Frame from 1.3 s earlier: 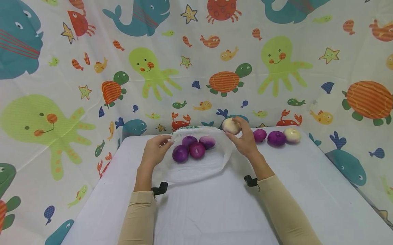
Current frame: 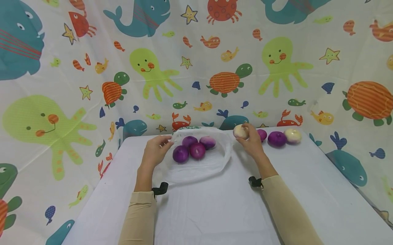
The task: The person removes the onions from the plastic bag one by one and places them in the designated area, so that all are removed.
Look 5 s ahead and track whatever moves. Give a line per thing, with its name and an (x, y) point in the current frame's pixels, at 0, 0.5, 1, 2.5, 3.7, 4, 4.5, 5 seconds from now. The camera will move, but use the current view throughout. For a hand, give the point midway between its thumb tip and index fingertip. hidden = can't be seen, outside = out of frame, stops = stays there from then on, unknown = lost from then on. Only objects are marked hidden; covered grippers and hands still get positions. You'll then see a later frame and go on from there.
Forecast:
right hand: (237, 132) (239, 134) (238, 136) (236, 136) (218, 123) (207, 130) (194, 138) (190, 146)

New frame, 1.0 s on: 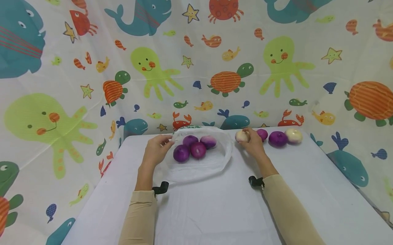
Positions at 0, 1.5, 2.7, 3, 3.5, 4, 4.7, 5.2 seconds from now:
right hand: (239, 136) (237, 136) (219, 123) (208, 129) (195, 137) (191, 145) (191, 149) (191, 152)

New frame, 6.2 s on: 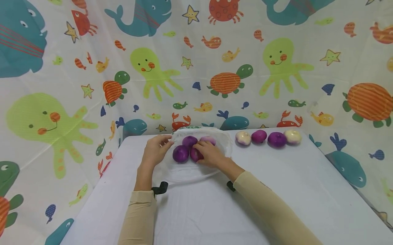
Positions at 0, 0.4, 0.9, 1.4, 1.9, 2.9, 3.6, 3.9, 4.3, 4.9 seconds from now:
magenta onion: (197, 154) (198, 153) (199, 153) (200, 151) (204, 148) (213, 142) (224, 135) (230, 133) (237, 132) (247, 131)
right hand: (191, 155) (192, 156) (194, 154) (194, 152) (198, 149) (209, 141) (219, 135) (226, 132) (232, 131) (242, 130)

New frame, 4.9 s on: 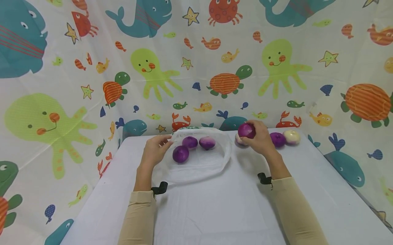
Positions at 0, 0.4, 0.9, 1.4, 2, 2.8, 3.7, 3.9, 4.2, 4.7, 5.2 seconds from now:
magenta onion: (246, 131) (252, 133) (262, 133) (274, 133) (280, 134) (291, 138) (296, 144) stops
right hand: (242, 130) (247, 131) (257, 131) (269, 131) (276, 130) (288, 136) (295, 143) stops

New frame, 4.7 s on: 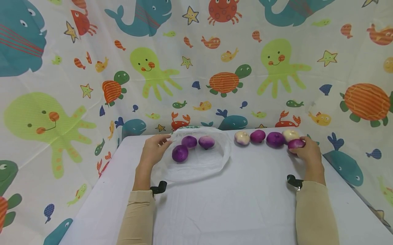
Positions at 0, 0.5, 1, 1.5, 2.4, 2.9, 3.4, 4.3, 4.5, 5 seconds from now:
right hand: (295, 144) (295, 142) (288, 130) (266, 120) (237, 127) (220, 135) (207, 144) (199, 146) stops

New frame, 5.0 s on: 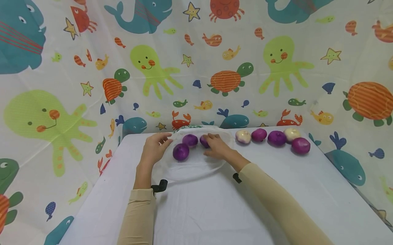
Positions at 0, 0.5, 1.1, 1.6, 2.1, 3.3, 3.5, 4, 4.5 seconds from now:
pale purple onion: (206, 141) (204, 144) (204, 146) (202, 149) (202, 151) (216, 144) (218, 142) (225, 138) (235, 131)
right hand: (200, 145) (199, 147) (198, 148) (196, 150) (196, 152) (209, 145) (211, 142) (219, 138) (230, 130)

